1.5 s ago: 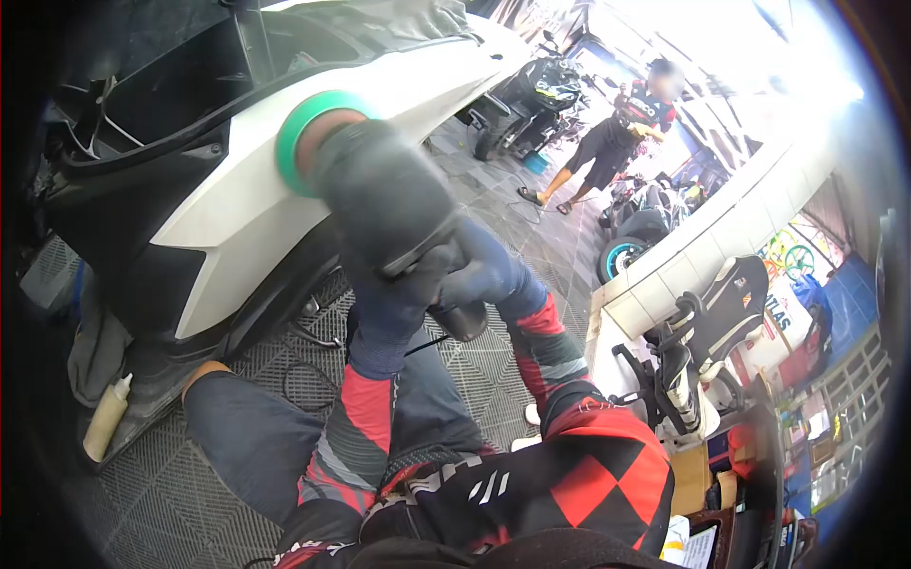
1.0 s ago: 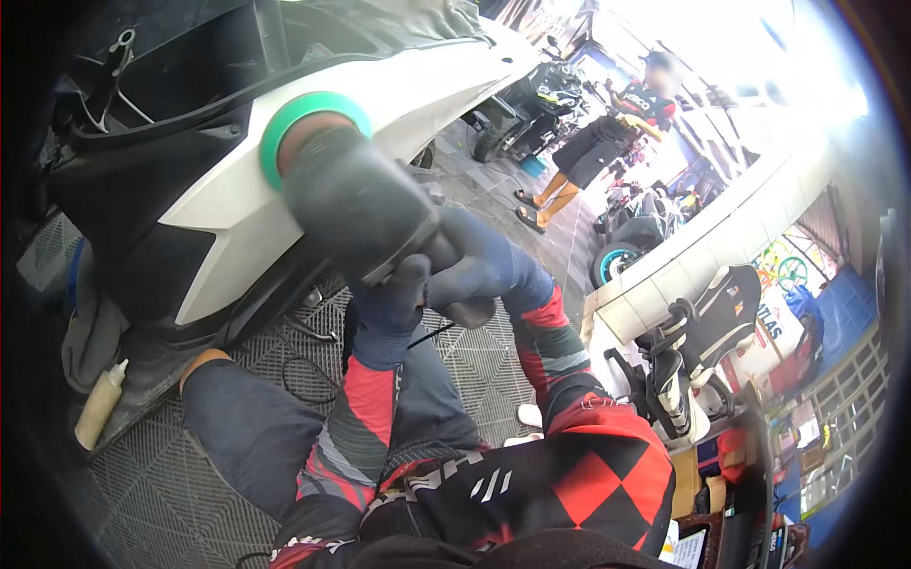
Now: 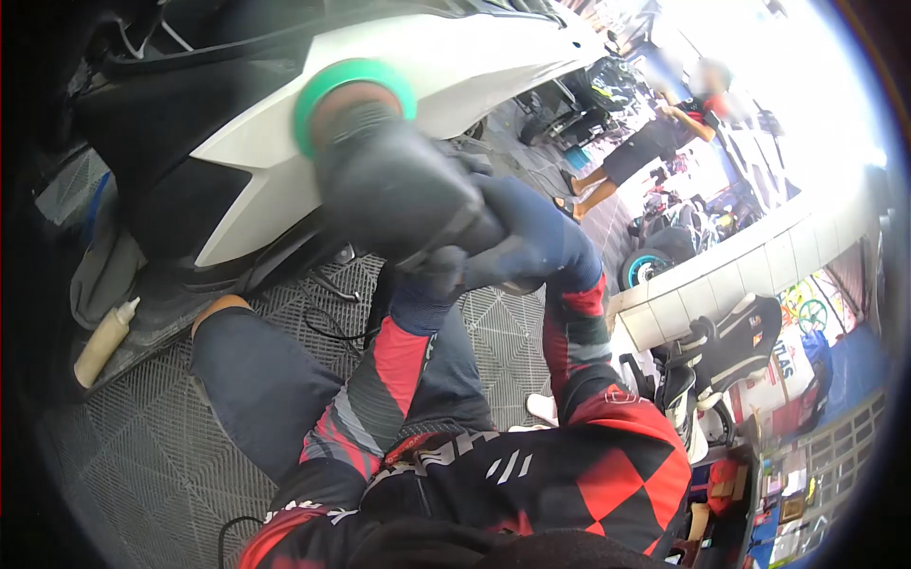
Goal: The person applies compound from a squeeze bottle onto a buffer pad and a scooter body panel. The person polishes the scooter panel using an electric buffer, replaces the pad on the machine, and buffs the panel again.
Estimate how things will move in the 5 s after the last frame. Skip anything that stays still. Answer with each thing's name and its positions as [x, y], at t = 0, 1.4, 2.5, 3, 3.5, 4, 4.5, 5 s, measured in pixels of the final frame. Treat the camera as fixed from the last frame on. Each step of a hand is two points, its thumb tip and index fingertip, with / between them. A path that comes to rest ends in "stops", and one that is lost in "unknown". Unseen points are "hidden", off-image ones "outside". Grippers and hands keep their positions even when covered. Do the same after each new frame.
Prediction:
black electric buffer with green pad: [399, 188] [416, 161] [548, 141] [383, 203] [434, 139] [465, 113] [456, 130] [373, 189]
left hand: [427, 232]/[435, 159] [452, 208]/[440, 165] [583, 180]/[541, 128] [443, 225]/[443, 181] [496, 225]/[464, 151] [494, 194]/[469, 130] [496, 195]/[488, 156] [451, 242]/[458, 206]
right hand: [464, 272]/[437, 197] [463, 274]/[445, 205] [550, 218]/[521, 165] [448, 283]/[422, 198] [483, 260]/[471, 189] [505, 230]/[509, 171] [461, 246]/[468, 188] [428, 290]/[412, 194]

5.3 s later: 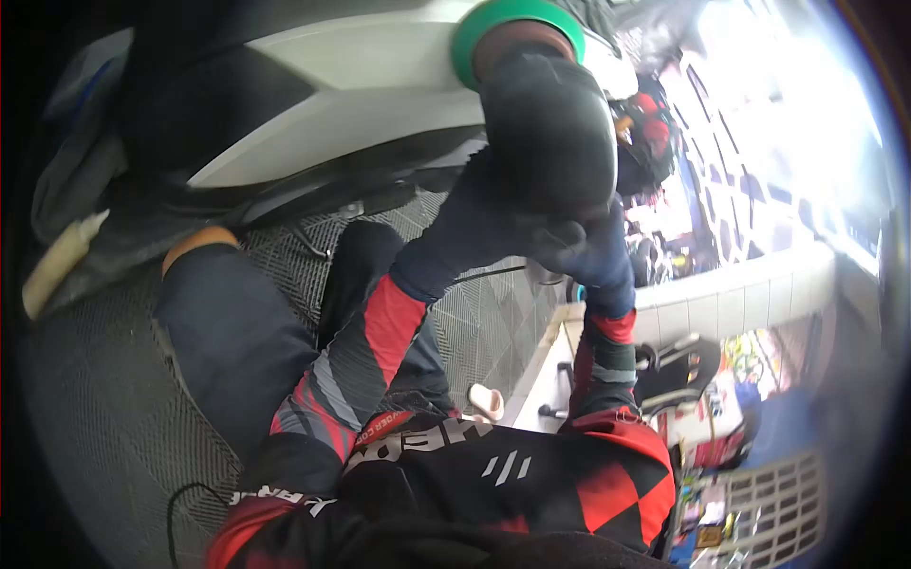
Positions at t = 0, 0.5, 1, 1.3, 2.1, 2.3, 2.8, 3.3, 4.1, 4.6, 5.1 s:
black electric buffer with green pad: [547, 131] [487, 101] [452, 103] [555, 106] [480, 95] [427, 84] [479, 119] [421, 59] [447, 131] [437, 68] [466, 80]
left hand: [572, 228]/[548, 158] [535, 186]/[523, 150] [509, 170]/[499, 157] [570, 197]/[561, 178] [545, 212]/[521, 110] [537, 199]/[518, 115] [556, 229]/[555, 131] [505, 181]/[486, 99] [456, 179]/[526, 128] [495, 160]/[524, 108] [502, 169]/[538, 127]
right hand: [523, 246]/[537, 169] [495, 225]/[509, 100] [485, 200]/[495, 114] [549, 198]/[578, 129] [514, 212]/[502, 84] [496, 203]/[470, 66] [532, 223]/[507, 103] [458, 186]/[420, 56] [506, 209]/[484, 87] [483, 189]/[462, 60] [498, 211]/[496, 89]

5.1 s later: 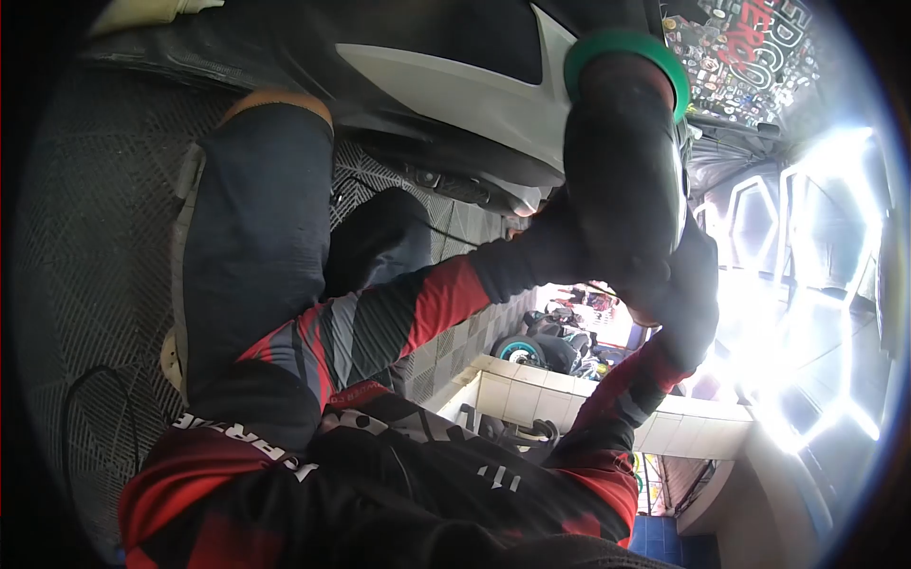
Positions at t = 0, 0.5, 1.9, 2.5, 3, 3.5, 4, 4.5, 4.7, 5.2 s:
black electric buffer with green pad: [626, 164] [629, 182] [651, 230] [616, 218] [552, 228] [636, 259] [566, 211] [554, 210] [563, 212] [536, 202]
left hand: [607, 235]/[632, 219] [627, 282]/[638, 226] [657, 319]/[657, 270] [672, 269]/[635, 228] [602, 278]/[575, 201] [674, 314]/[639, 252] [611, 284]/[588, 197] [579, 300]/[564, 209] [579, 293]/[577, 230] [523, 273]/[539, 213]
right hand: [608, 264]/[645, 186] [613, 277]/[643, 217] [588, 288]/[587, 251] [545, 333]/[479, 258] [477, 339]/[451, 267] [558, 339]/[535, 271] [486, 320]/[461, 231] [473, 284]/[480, 219] [497, 276]/[497, 217] [497, 284]/[482, 218]

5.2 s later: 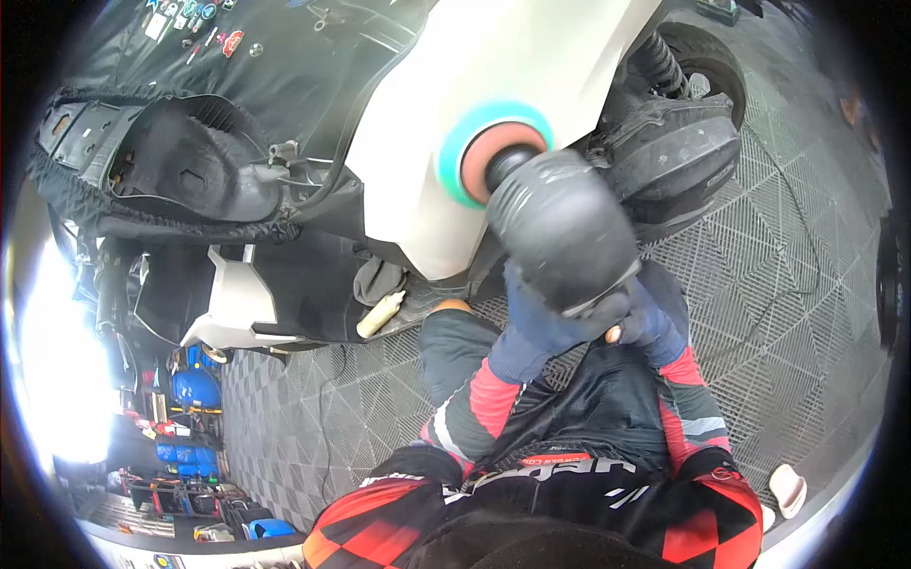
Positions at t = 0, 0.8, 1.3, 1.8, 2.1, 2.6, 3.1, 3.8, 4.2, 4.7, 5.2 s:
black electric buffer with green pad: [558, 222] [603, 178] [612, 205] [443, 299] [412, 279] [415, 279] [411, 267] [423, 282] [423, 286] [413, 279] [433, 236]
left hand: [618, 307]/[577, 223] [658, 275]/[639, 191] [653, 296]/[621, 205] [485, 350]/[465, 261] [454, 340]/[439, 250] [468, 313]/[441, 245] [485, 305]/[436, 240] [496, 318]/[447, 253] [487, 319]/[438, 255] [479, 321]/[436, 254] [516, 313]/[457, 214]
right hand: [604, 339]/[576, 273] [636, 327]/[596, 275] [635, 317]/[594, 260] [527, 365]/[529, 310] [497, 365]/[508, 308] [513, 360]/[508, 305] [511, 359]/[489, 311] [516, 362]/[504, 317] [507, 367]/[498, 318] [499, 367]/[491, 321] [507, 355]/[493, 293]

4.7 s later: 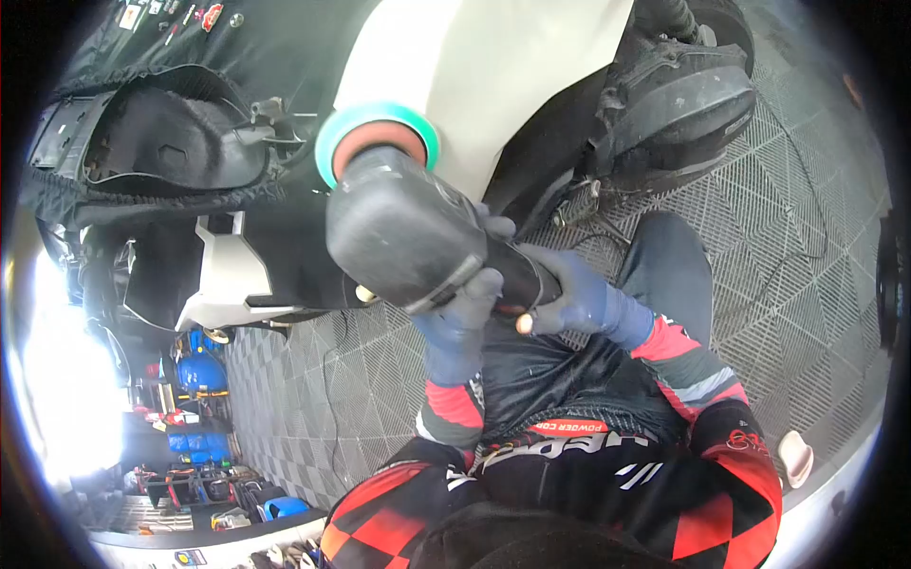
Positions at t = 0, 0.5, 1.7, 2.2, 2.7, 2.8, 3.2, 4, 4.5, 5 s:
black electric buffer with green pad: [416, 228] [438, 174] [408, 243] [384, 203] [392, 261] [387, 265] [468, 193] [395, 279] [408, 250] [380, 286]
left hand: [499, 269]/[442, 196] [545, 255]/[466, 147] [454, 281]/[426, 189] [354, 274]/[408, 148] [358, 306]/[411, 229] [352, 303]/[409, 238] [434, 304]/[450, 190] [339, 305]/[407, 250] [329, 312]/[421, 208] [323, 309]/[380, 243]
right hand: [517, 324]/[503, 273] [529, 309]/[507, 241] [524, 276]/[526, 204] [496, 329]/[512, 243] [461, 351]/[482, 291] [454, 353]/[478, 297] [522, 362]/[563, 257] [462, 390]/[455, 342] [516, 394]/[481, 324] [450, 375]/[425, 278]

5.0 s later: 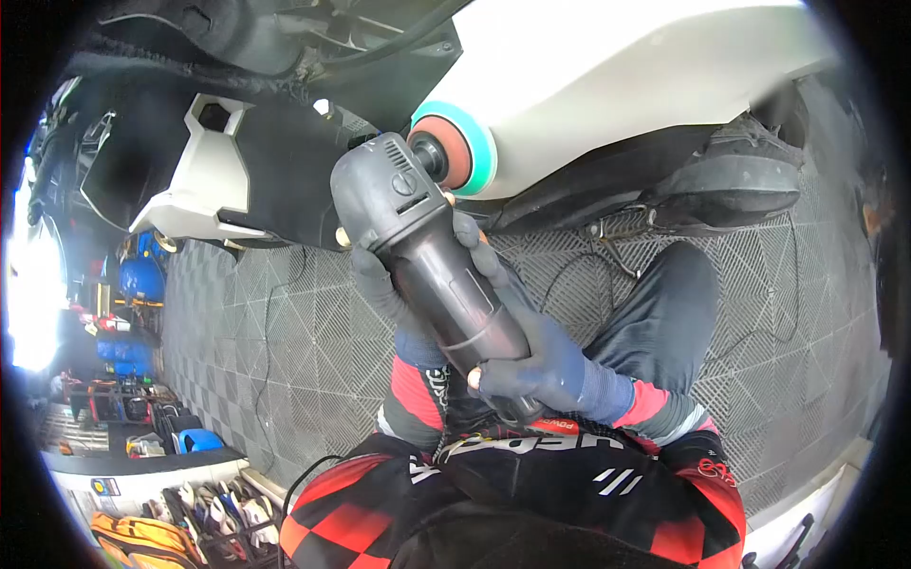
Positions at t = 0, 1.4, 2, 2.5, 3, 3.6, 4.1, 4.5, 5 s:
black electric buffer with green pad: [424, 245] [451, 233] [584, 183] [531, 188] [743, 87] hidden [761, 119] [531, 169] [542, 206]
left hand: [340, 253]/[439, 194] [366, 273]/[476, 182] [485, 240]/[635, 140] [447, 240]/[570, 144] unknown
right hand: [476, 368]/[479, 251] [524, 381]/[507, 307] [622, 423]/[564, 315] [608, 401]/[541, 289] [705, 434]/[641, 263] unknown

